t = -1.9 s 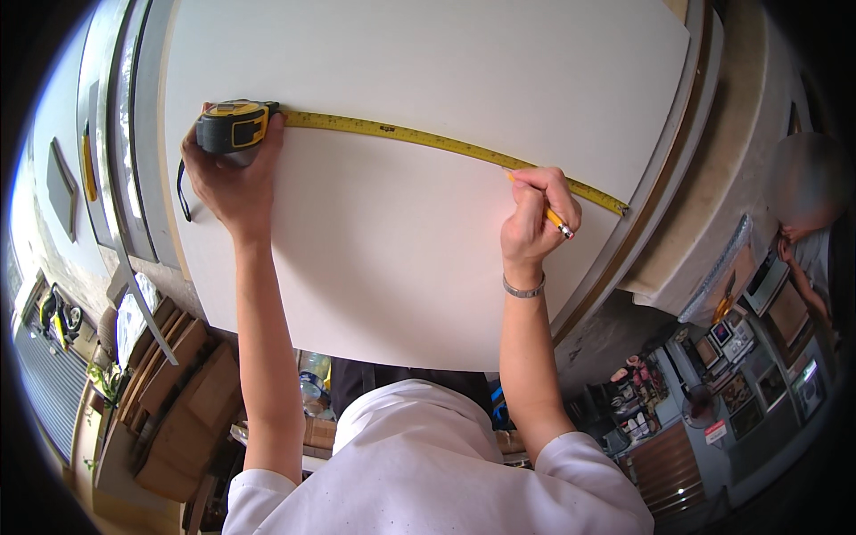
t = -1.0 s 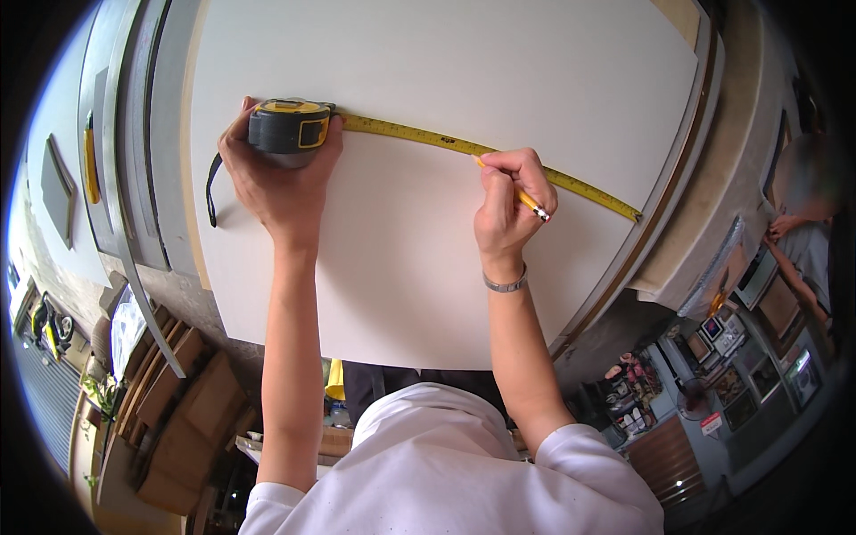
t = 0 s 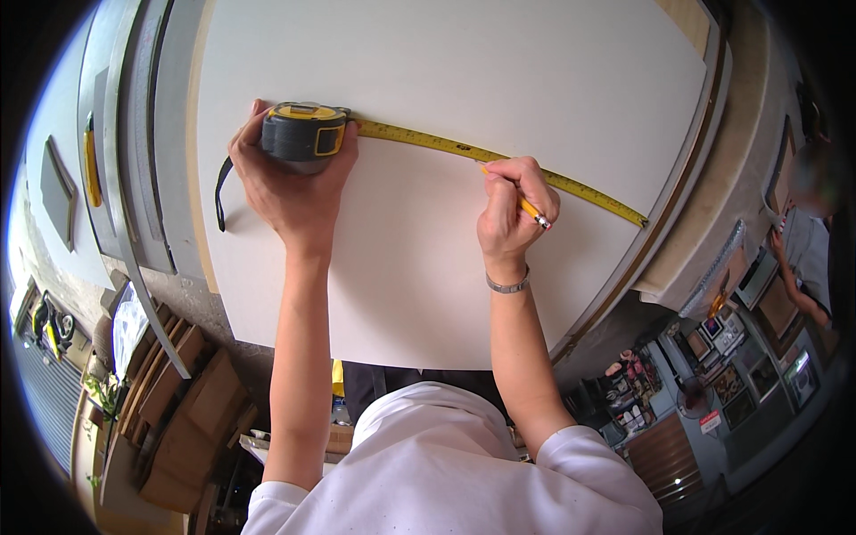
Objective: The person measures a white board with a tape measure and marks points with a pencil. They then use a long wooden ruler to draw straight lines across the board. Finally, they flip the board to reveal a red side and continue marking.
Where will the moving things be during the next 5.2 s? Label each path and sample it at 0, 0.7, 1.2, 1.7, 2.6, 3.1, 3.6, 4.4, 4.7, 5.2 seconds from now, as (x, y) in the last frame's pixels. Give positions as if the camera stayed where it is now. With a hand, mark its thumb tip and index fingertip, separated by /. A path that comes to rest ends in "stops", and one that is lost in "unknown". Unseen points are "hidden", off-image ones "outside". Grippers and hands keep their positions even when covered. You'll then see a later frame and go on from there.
yellow and black tape measure: (304, 131) (303, 181) (290, 187) (289, 188) (293, 188) (296, 188) (297, 188) (298, 188) (299, 189) (303, 209)
yellow pencil: (520, 201) (594, 270) (563, 259) (561, 257) (502, 246) (501, 246) (500, 244) (500, 245) (540, 262) (650, 346)
left hand: (357, 127)/(271, 112) (340, 171)/(267, 159) (322, 170)/(255, 166) (323, 170)/(253, 166) (334, 175)/(259, 164) (344, 176)/(270, 167) (345, 176)/(270, 165) (346, 177)/(270, 165) (341, 178)/(269, 163) (350, 196)/(261, 172)
right hand: (506, 176)/(492, 178) (586, 257)/(585, 246) (549, 241)/(543, 238) (547, 237)/(539, 234) (486, 227)/(478, 223) (483, 223)/(472, 217) (485, 220)/(472, 217) (486, 220)/(474, 218) (527, 254)/(522, 244) (665, 333)/(662, 311)

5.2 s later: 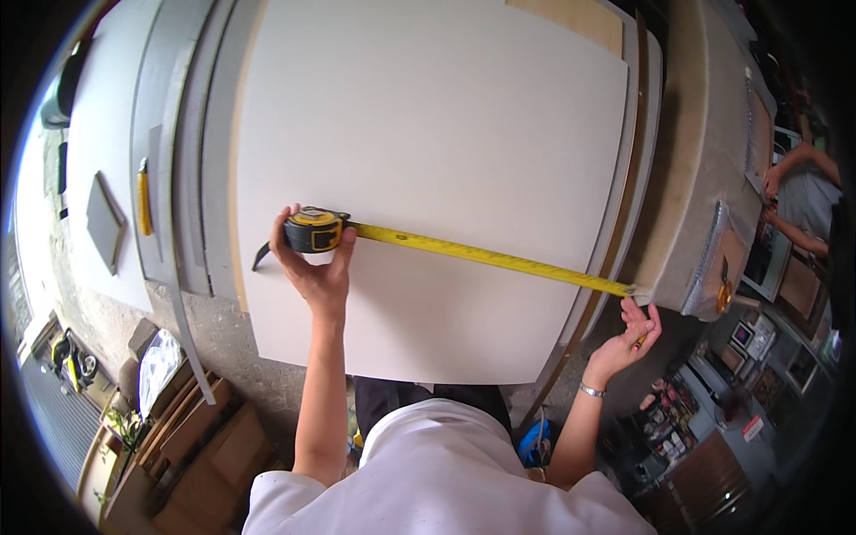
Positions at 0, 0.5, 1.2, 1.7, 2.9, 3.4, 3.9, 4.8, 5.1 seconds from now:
yellow and black tape measure: (314, 230) (183, 227) (202, 163) stops
yellow pencil: (642, 338) hidden hidden hidden hidden hidden (386, 380) (390, 364) (390, 366)
large white board: (431, 163) (431, 163) (429, 171) (427, 165) (515, 167) (526, 171) (516, 175) stops
long wooden ruler: (629, 201) (629, 201) (649, 274) (579, 315) (439, 220) (385, 166) (385, 179) (390, 190) (389, 143)
left hand: (350, 228)/(286, 209) (212, 219)/(171, 208) (310, 211)/(256, 196) (305, 182)/(260, 180) (348, 242)/(346, 224) (376, 252)/(365, 192) (370, 111)/(397, 100) (384, 82)/(405, 87) (378, 78)/(391, 84)
right hand: (653, 321)/(649, 303) (566, 354)/(573, 350) (549, 401)/(546, 415) (468, 415)/(471, 426) (416, 388)/(422, 398) (378, 357)/(387, 367) (368, 356)/(386, 359) (367, 344)/(389, 334) (370, 348)/(389, 338)

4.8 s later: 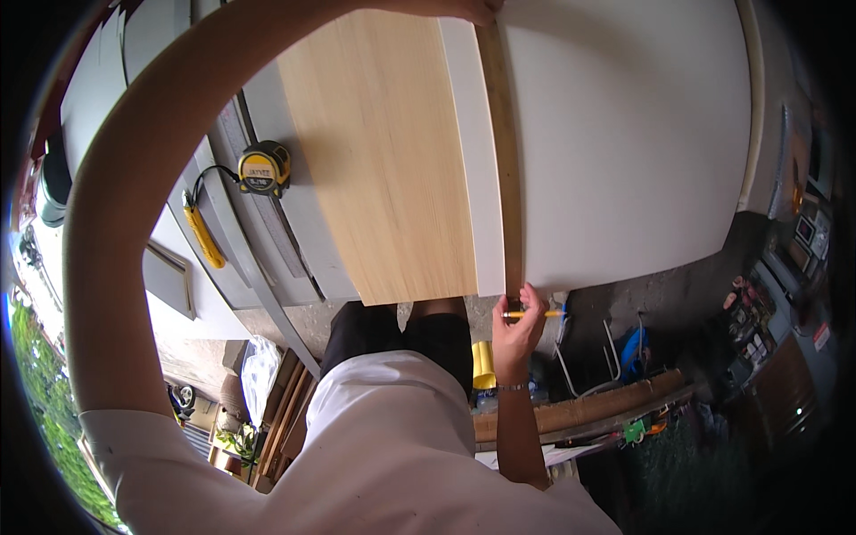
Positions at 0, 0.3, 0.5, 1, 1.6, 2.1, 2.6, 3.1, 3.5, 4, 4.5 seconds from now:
yellow pencil: (532, 314) (531, 315) (532, 314) (533, 318) outside outside (524, 141) hidden hidden hidden hidden
long wooden ruler: (506, 134) (502, 88) (500, 83) (497, 81) (490, 65) (491, 66) (495, 101) (496, 138) (518, 154) (553, 136) (555, 134)
left hand: (458, 15)/(482, 16) (447, 12)/(463, 16) (445, 10)/(462, 15) (456, 27)/(459, 23) (493, 120)/(477, 24) (492, 122)/(480, 24) (490, 114)/(481, 15) (479, 109)/(467, 36) (519, 280)/(481, 232) (523, 273)/(472, 242) (499, 304)/(482, 289)
right hand: (502, 298)/(527, 283) (505, 302)/(526, 287) (506, 301)/(525, 287) (507, 307)/(527, 294) outside outside (514, 128)/(518, 106) (526, 337)/(543, 332) (536, 321)/(546, 323) (548, 312)/(558, 318) (549, 321)/(557, 330)

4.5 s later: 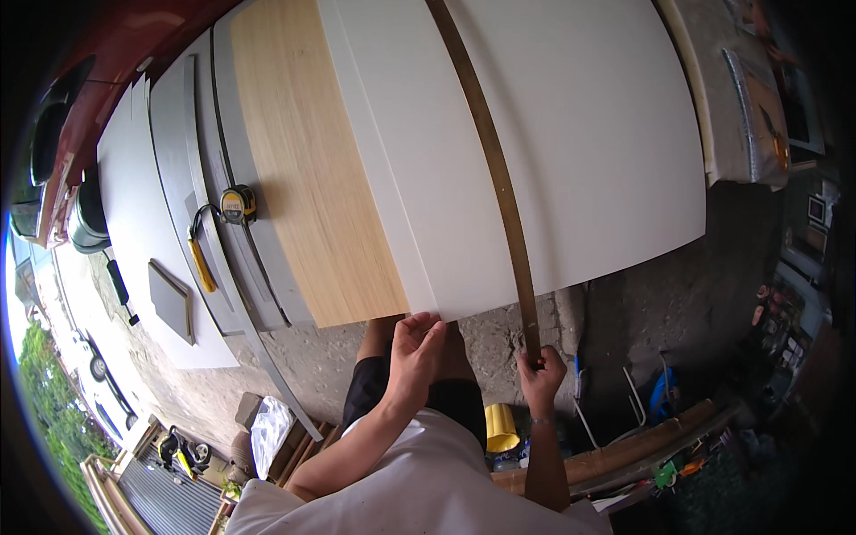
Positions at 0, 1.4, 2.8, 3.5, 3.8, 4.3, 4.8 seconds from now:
large white board: (532, 127) (448, 141) stops
long wooden ruler: (496, 163) (434, 142) (430, 147) (429, 143) (430, 140) (430, 140) (431, 127)
left hand: (439, 322)/(430, 313) (424, 120)/(397, 31) (415, 108)/(392, 24) stops
right hand: (522, 353)/(532, 361) (486, 343)/(497, 346) (477, 331)/(492, 323) (478, 333)/(495, 324) (479, 334)/(496, 323) (480, 331)/(496, 323) (589, 179)/(569, 166)

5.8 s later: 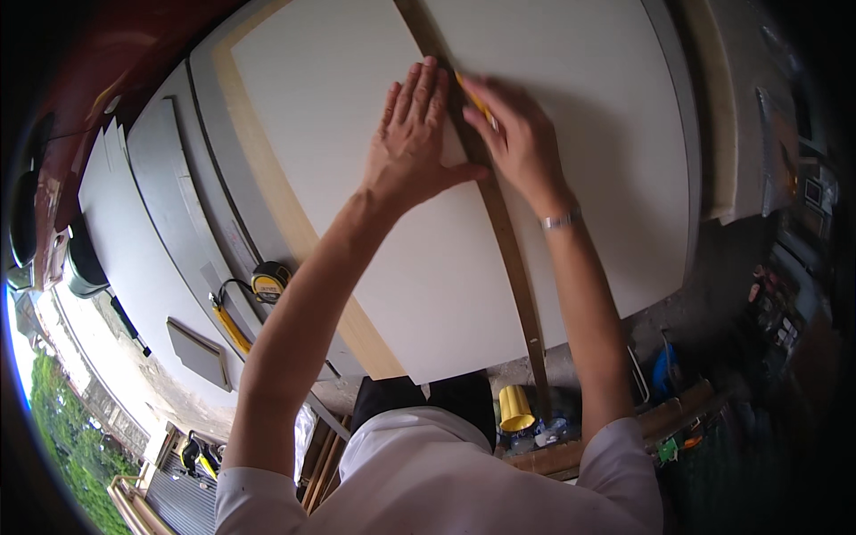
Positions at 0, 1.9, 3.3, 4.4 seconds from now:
large white board: (475, 158) (458, 168) (455, 177) (550, 101)
long wooden ruler: (487, 185) (537, 210) (636, 188) (794, 278)
left hand: (484, 168)/(441, 69) (442, 357)/(453, 349) (432, 387)/(428, 363) (265, 144)/(272, 157)
right hand: (469, 111)/(470, 80) (541, 396)/(548, 399) (590, 386)/(599, 389) (601, 444)/(601, 451)

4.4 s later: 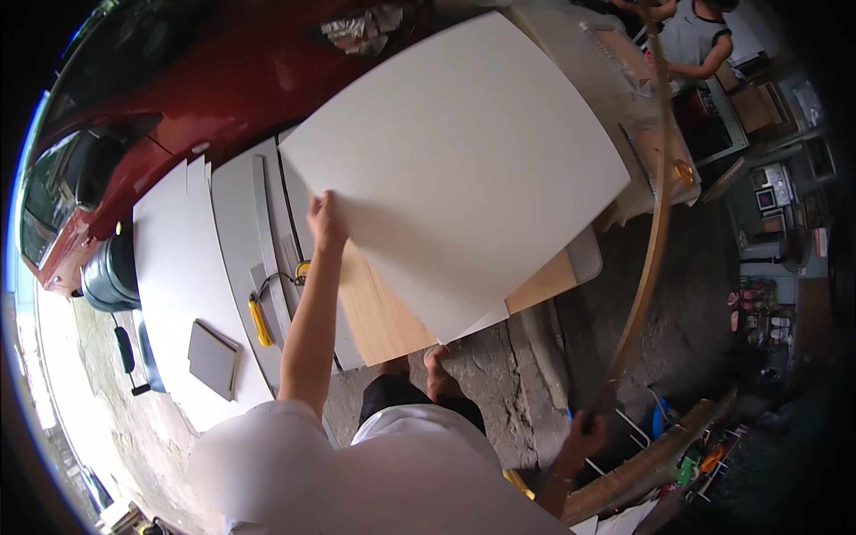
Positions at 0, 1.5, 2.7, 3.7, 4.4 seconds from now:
large white board: (461, 167) (497, 215) stops
long wooden ruler: (663, 201) (424, 247) (419, 237) (415, 226) (415, 247)
left hand: (326, 189)/(328, 197) (387, 167)/(397, 166) (394, 181)/(397, 174) (411, 218)/(395, 177) (402, 211)/(390, 172)
right hand: (580, 413)/(583, 422) (470, 369)/(484, 361) (452, 334)/(458, 323) (384, 129)/(384, 121) (476, 368)/(474, 351)

